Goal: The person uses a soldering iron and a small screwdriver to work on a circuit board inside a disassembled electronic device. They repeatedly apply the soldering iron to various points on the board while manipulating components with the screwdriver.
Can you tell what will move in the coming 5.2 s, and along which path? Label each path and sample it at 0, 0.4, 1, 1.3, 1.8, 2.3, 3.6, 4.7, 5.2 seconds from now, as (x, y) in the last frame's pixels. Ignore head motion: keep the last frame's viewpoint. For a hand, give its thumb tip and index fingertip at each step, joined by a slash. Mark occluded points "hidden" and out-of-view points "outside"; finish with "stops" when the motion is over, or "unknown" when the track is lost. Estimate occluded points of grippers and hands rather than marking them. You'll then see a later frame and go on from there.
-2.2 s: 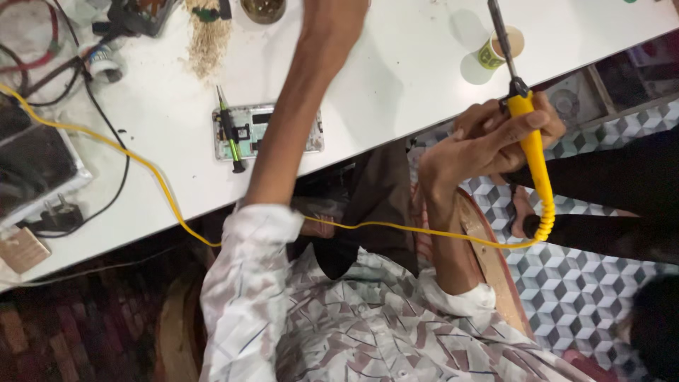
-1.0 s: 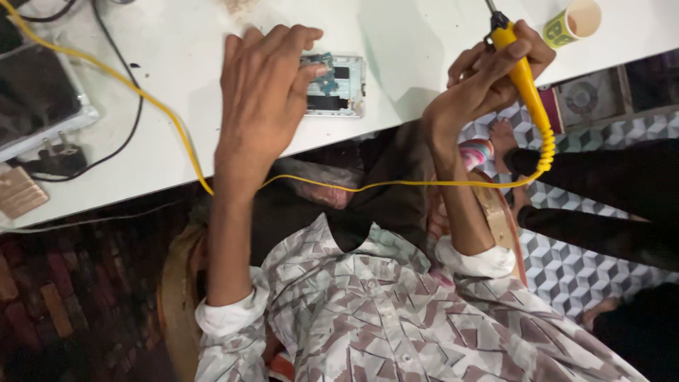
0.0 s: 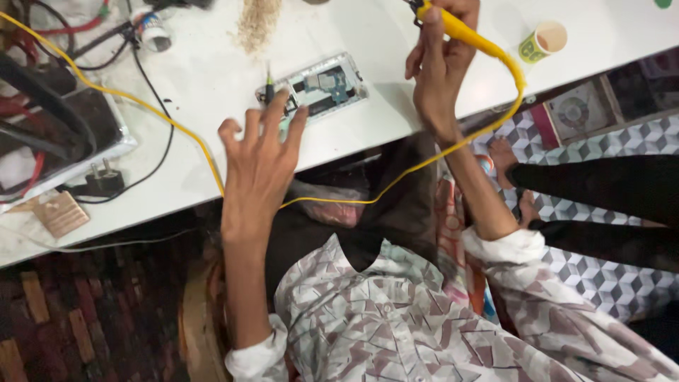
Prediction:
yellow soldering iron: (446, 21) outside outside outside (436, 3) (430, 11) (447, 85) (430, 52) (429, 52)
small green and black screwdriver: (269, 91) (295, 99) (301, 108) (314, 43) (290, 52) (294, 61) (288, 58) (279, 54) (278, 53)
left hand: (283, 143)/(299, 106) (280, 154)/(296, 117) (299, 104)/(302, 98) (313, 40)/(320, 36) (284, 42)/(293, 39) (284, 49)/(294, 50) (287, 50)/(293, 55) (274, 48)/(281, 48) (276, 55)/(281, 38)
right hand: (435, 15)/(432, 13) outside outside outside outside/(419, 5) outside/(419, 6) (463, 64)/(443, 79) (443, 25)/(424, 50) (440, 27)/(423, 53)

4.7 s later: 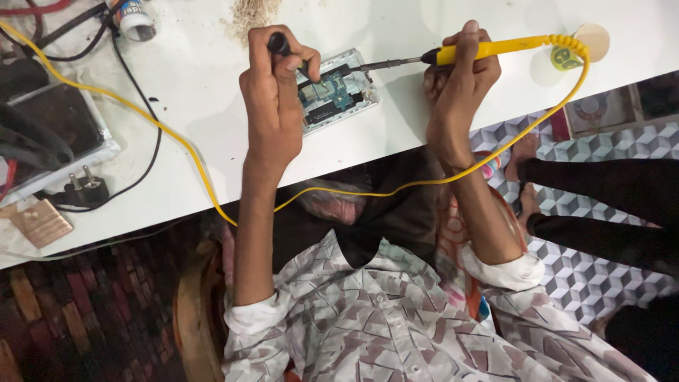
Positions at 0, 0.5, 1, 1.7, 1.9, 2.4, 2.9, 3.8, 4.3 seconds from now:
yellow soldering iron: (458, 53) (458, 54) (460, 56) (460, 59) (457, 58) (439, 44) outside (471, 13) (460, 55)
right hand: (477, 25)/(451, 50) (473, 26)/(449, 54) (474, 29)/(452, 53) (472, 32)/(453, 57) (466, 27)/(446, 53) (425, 25)/(424, 50) outside (487, 1)/(472, 19) (476, 28)/(461, 51)

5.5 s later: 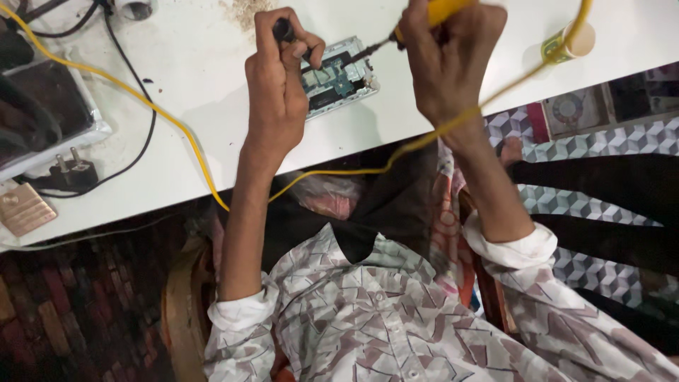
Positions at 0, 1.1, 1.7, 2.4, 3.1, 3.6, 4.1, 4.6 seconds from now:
yellow soldering iron: (437, 13) outside (473, 16) outside outside (493, 39) (492, 49) (487, 48)
small green and black screwdriver: (297, 46) (374, 60) (359, 32) (344, 47) (330, 44) (322, 46) (344, 26) (331, 28)
left hand: (292, 38)/(299, 31) (359, 81)/(384, 29) (358, 27)/(368, 8) (339, 53)/(349, 32) (327, 44)/(335, 28) (321, 42)/(329, 28) (347, 16)/(345, 8) (330, 21)/(336, 6)
right hand: (418, 18)/(416, 16) outside/(457, 9) (448, 3)/(461, 30) outside outside (517, 24)/(490, 41) (508, 28)/(481, 46) (505, 26)/(479, 47)

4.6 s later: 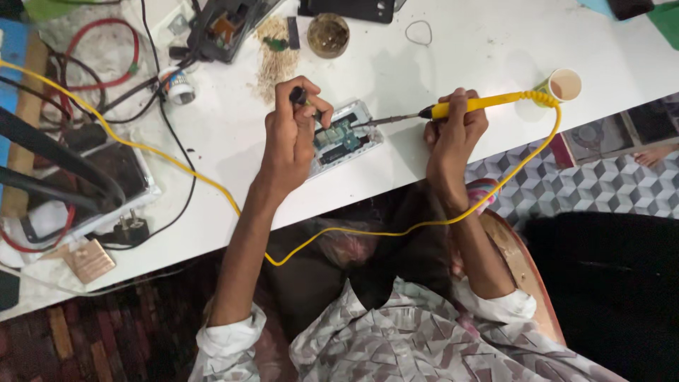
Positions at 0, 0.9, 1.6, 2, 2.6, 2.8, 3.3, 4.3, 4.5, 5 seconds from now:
yellow soldering iron: (452, 108) (447, 120) (449, 118) (442, 120) (431, 148) (434, 137) (430, 137) (439, 125) (440, 77) (403, 36)
small green and black screwdriver: (310, 107) (304, 100) (306, 103) (301, 103) (295, 93) (284, 103) (296, 104) (292, 110) (295, 108) (303, 108)
left hand: (308, 103)/(314, 90) (303, 95)/(306, 87) (305, 97)/(309, 89) (299, 96)/(305, 83) (283, 85)/(292, 68) (272, 95)/(288, 84) (289, 96)/(300, 88) (282, 100)/(295, 88) (289, 100)/(299, 87) (300, 104)/(311, 88)
right hand: (464, 91)/(445, 108) (463, 100)/(444, 115) (465, 99)/(446, 114) (449, 104)/(439, 114) (435, 131)/(432, 139) (440, 124)/(432, 134) (436, 119)/(428, 129) (449, 108)/(435, 113) (442, 70)/(434, 67) (388, 34)/(388, 36)

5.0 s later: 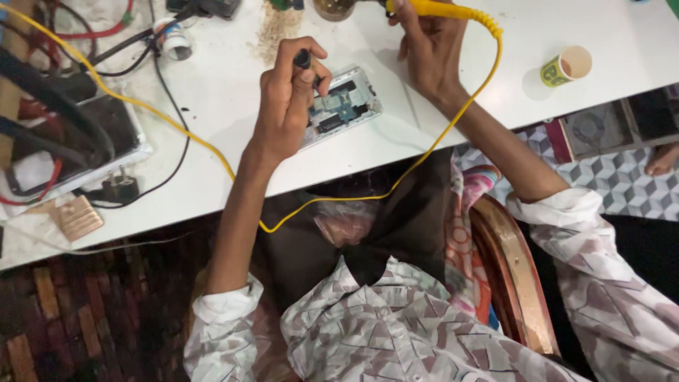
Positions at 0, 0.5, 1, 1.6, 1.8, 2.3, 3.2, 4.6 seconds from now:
yellow soldering iron: (418, 6) (446, 12) (450, 87) (446, 99) (443, 100) (413, 139) (457, 65) (475, 83)
left hand: (310, 70)/(320, 55) (302, 69)/(311, 58) (300, 70)/(309, 64) (302, 70)/(312, 64) (301, 69)/(311, 62) (300, 69)/(311, 61) stops
right hand: (402, 4)/(402, 7) (443, 14)/(425, 23) (466, 63)/(449, 80) (458, 78)/(442, 92) (452, 83)/(440, 96) (405, 120)/(414, 135) (451, 52)/(452, 55) (488, 66)/(471, 78)

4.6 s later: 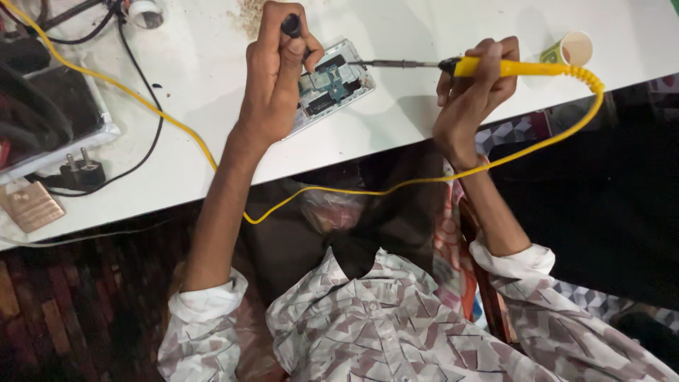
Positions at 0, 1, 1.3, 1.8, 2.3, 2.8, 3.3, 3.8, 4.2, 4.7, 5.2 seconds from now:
yellow soldering iron: (480, 67) (441, 101) (425, 80) (435, 79) outside outside (467, 29) (450, 94) (445, 88) (447, 82) (432, 68)
left hand: (299, 38)/(307, 28) (304, 36)/(311, 35) (307, 42)/(315, 24) (308, 33)/(310, 46) (303, 36)/(312, 23) (297, 38)/(309, 33) (288, 36)/(301, 17) (291, 33)/(300, 37) (295, 36)/(305, 29) (298, 31)/(303, 40) (296, 29)/(302, 48)
right hand: (495, 48)/(474, 61) (439, 77)/(440, 92) (414, 57)/(430, 85) (429, 52)/(438, 79) outside (397, 2)/outside (478, 13)/(471, 30) (466, 74)/(453, 81) (458, 66)/(446, 77) (461, 62)/(449, 74) (429, 46)/(433, 64)

